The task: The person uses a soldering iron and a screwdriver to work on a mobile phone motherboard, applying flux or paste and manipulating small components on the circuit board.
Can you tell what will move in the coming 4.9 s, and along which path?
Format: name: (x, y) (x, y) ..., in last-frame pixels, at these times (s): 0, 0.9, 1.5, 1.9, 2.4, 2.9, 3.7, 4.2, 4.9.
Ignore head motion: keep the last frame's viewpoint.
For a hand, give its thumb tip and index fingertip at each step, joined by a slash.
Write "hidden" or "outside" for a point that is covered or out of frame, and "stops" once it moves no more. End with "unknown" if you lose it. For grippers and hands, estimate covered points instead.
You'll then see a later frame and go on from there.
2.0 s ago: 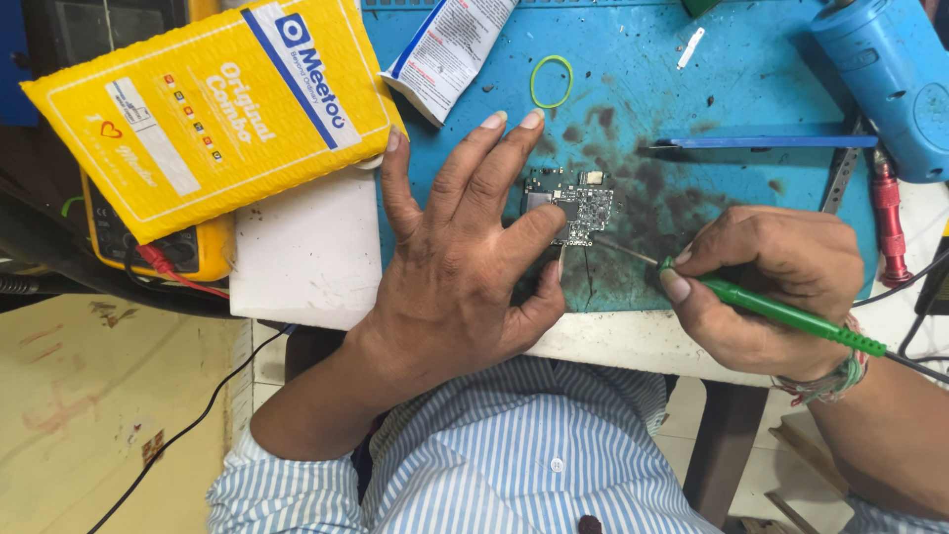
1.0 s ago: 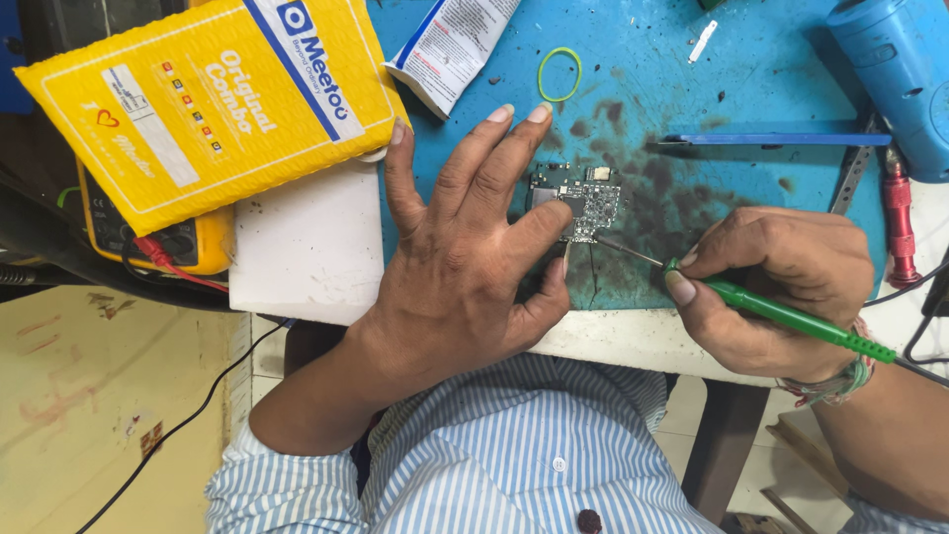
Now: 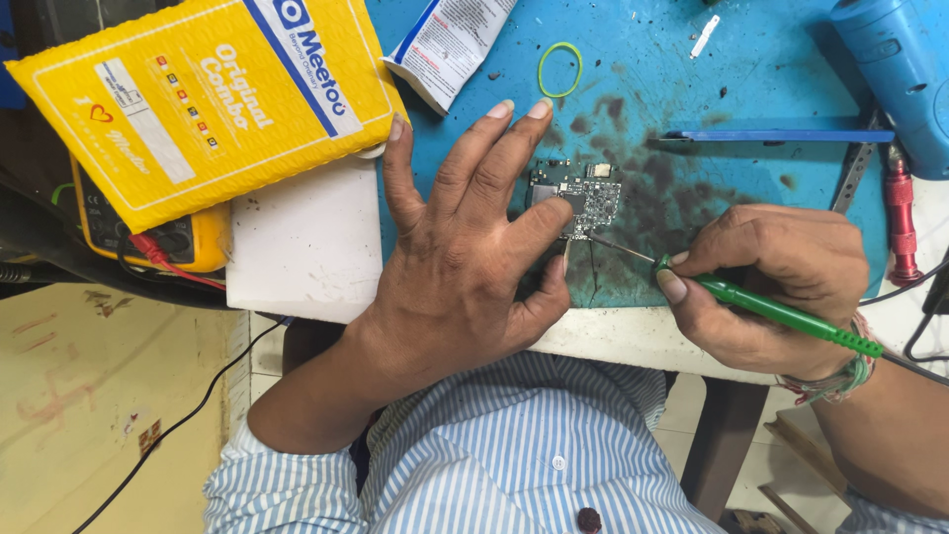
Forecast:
green soldering iron: (744, 300) (775, 295) (769, 294) (767, 294) (762, 293) (788, 282) stops
right hand: (671, 276)/(694, 266) (699, 260)/(725, 255) (695, 263)/(718, 257) (693, 262)/(715, 257) (692, 263)/(717, 257) (722, 247)/(744, 247) (718, 246)/(741, 246) (719, 247)/(744, 245) (720, 244)/(745, 238)

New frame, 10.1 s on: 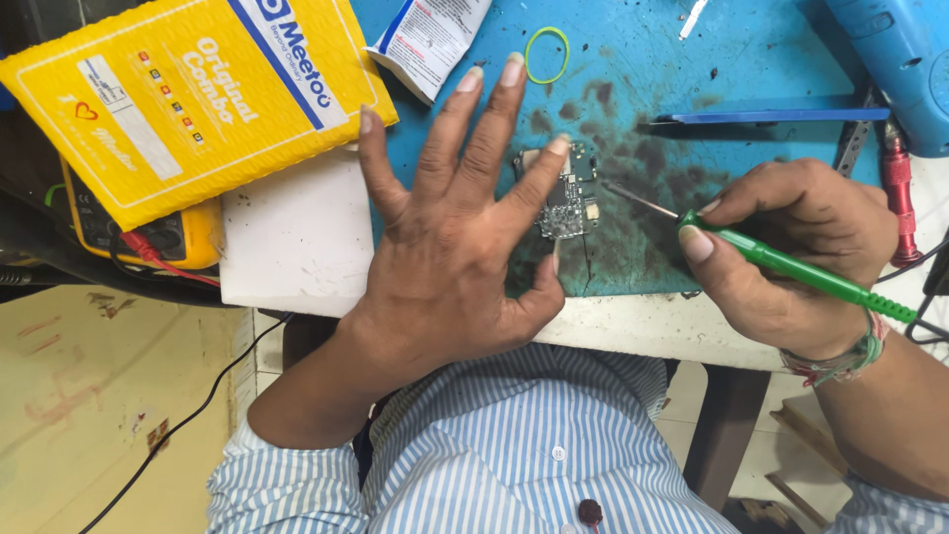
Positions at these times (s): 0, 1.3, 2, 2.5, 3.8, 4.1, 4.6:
green soldering iron: (765, 257) (740, 281) (740, 277) (739, 273) (746, 277) stops
left hand: (555, 263)/(558, 152) (548, 256)/(540, 217) (547, 255)/(542, 220) (547, 255)/(542, 217) (562, 255)/(558, 228) stops
right hand: (696, 229)/(724, 211) (668, 261)/(692, 248) (667, 258)/(694, 246) (668, 250)/(692, 240) (678, 240)/(707, 239) (678, 238)/(708, 235) (686, 235)/(715, 232)

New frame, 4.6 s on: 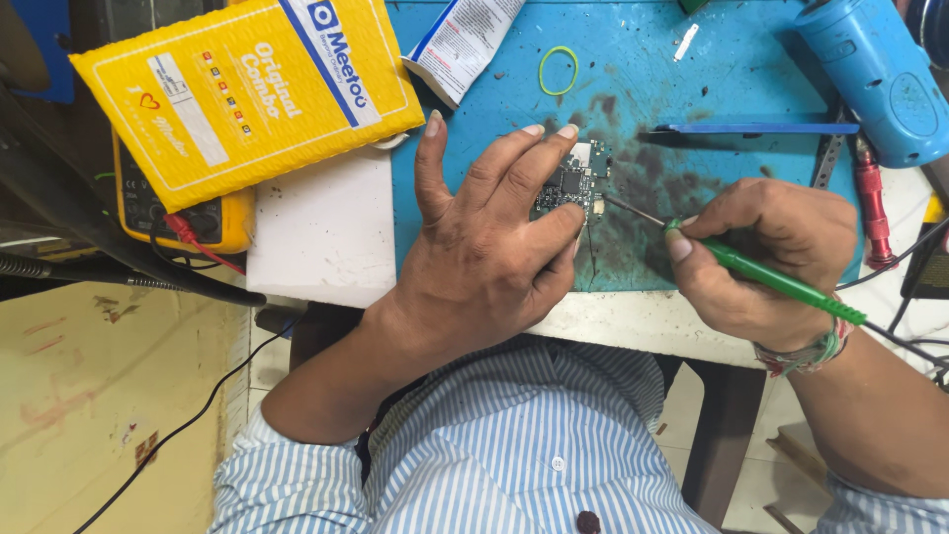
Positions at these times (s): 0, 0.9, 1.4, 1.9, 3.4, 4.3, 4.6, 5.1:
green soldering iron: (741, 266) (751, 251) (724, 274) (731, 275) (715, 273) stops
phone motherboard: (572, 178) (569, 183) (578, 203) (590, 186) stops
left hand: (568, 243)/(565, 222) (548, 245)/(557, 210) (555, 259)/(566, 169) (560, 248)/(559, 171) (545, 248)/(545, 228) (550, 245)/(545, 227) stops
right hand: (684, 232)/(710, 229) (701, 226)/(726, 217) (664, 258)/(683, 249) (669, 255)/(689, 245) (655, 253)/(674, 242) (658, 253)/(677, 244) stops

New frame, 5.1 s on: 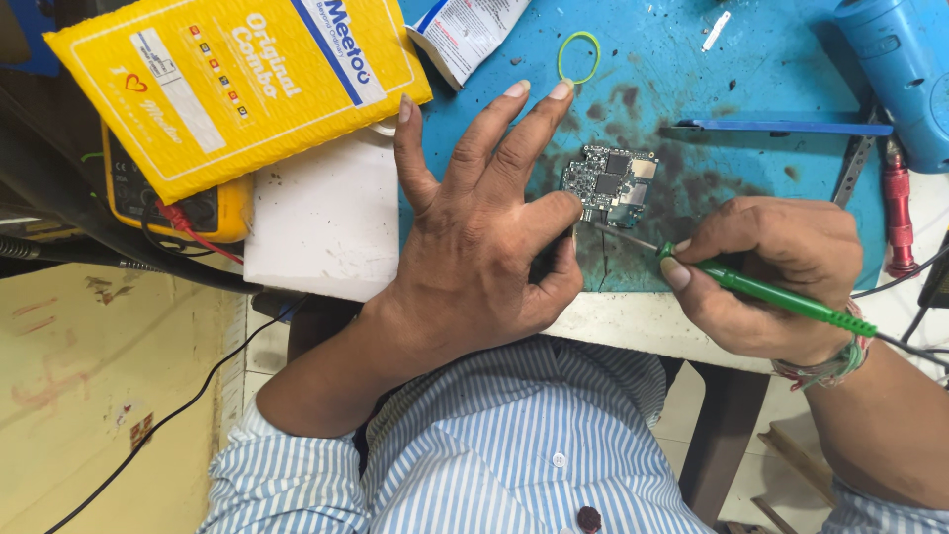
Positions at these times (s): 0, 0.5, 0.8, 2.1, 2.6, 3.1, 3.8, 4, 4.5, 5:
green soldering iron: (740, 283) (738, 278) (735, 276) (731, 291) (764, 286) (947, 190) outside (936, 257) (830, 286) (814, 275)
red precision screwdriver: (897, 206) (897, 206) (897, 206) (897, 206) (897, 206) (897, 206) (897, 206) (895, 191) (741, 247) (728, 246)
white and green flux syringe: hidden hidden hidden hidden hidden hidden (572, 184) (581, 207) (573, 209) (572, 209)
right hand: (678, 262)/(697, 251) (677, 256)/(698, 248) (674, 253)/(695, 245) (667, 273)/(687, 267) (695, 246)/(719, 245) (873, 182)/(930, 124) (913, 229)/(947, 211) (892, 250)/(915, 239) (743, 256)/(785, 272) (724, 253)/(767, 268)

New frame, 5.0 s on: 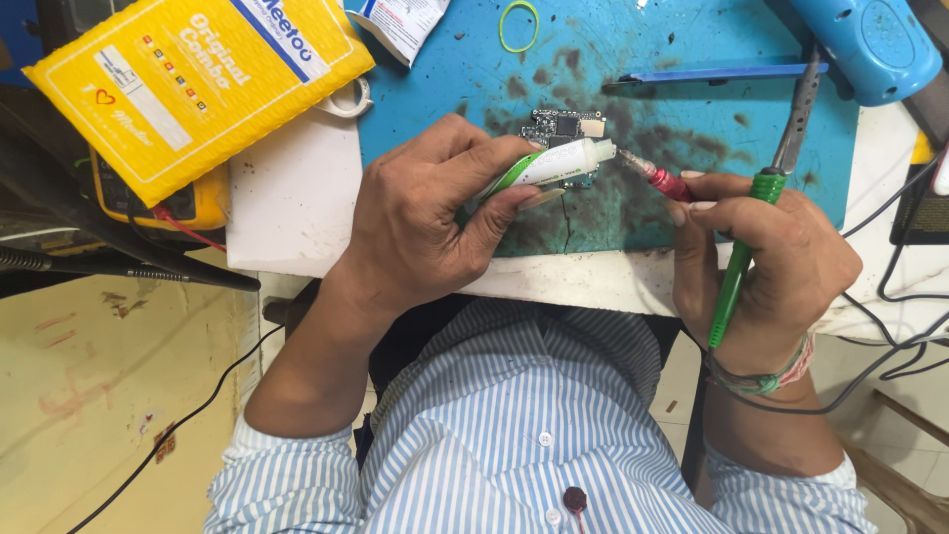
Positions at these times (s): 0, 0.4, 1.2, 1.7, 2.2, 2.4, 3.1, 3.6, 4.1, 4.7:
green soldering iron: (761, 208) (768, 203) (772, 224) (688, 226) (671, 232) stops
red precision screwdriver: (679, 190) (684, 201) (490, 214) (482, 239) stops
white and green flux syringe: (526, 169) (512, 127) (450, 111) stops
left hand: (539, 194)/(531, 143) (521, 153)/(507, 92) (530, 211)/(526, 172) (512, 229)/(510, 198) stops
right hand: (676, 198)/(714, 205) (696, 209)/(733, 200) (660, 246)/(685, 219) (630, 204)/(649, 192) (614, 218)/(628, 201) (613, 220)/(628, 203) (613, 217)/(633, 199) (614, 223)/(628, 206) (617, 220)/(631, 200) (618, 219)/(635, 202)

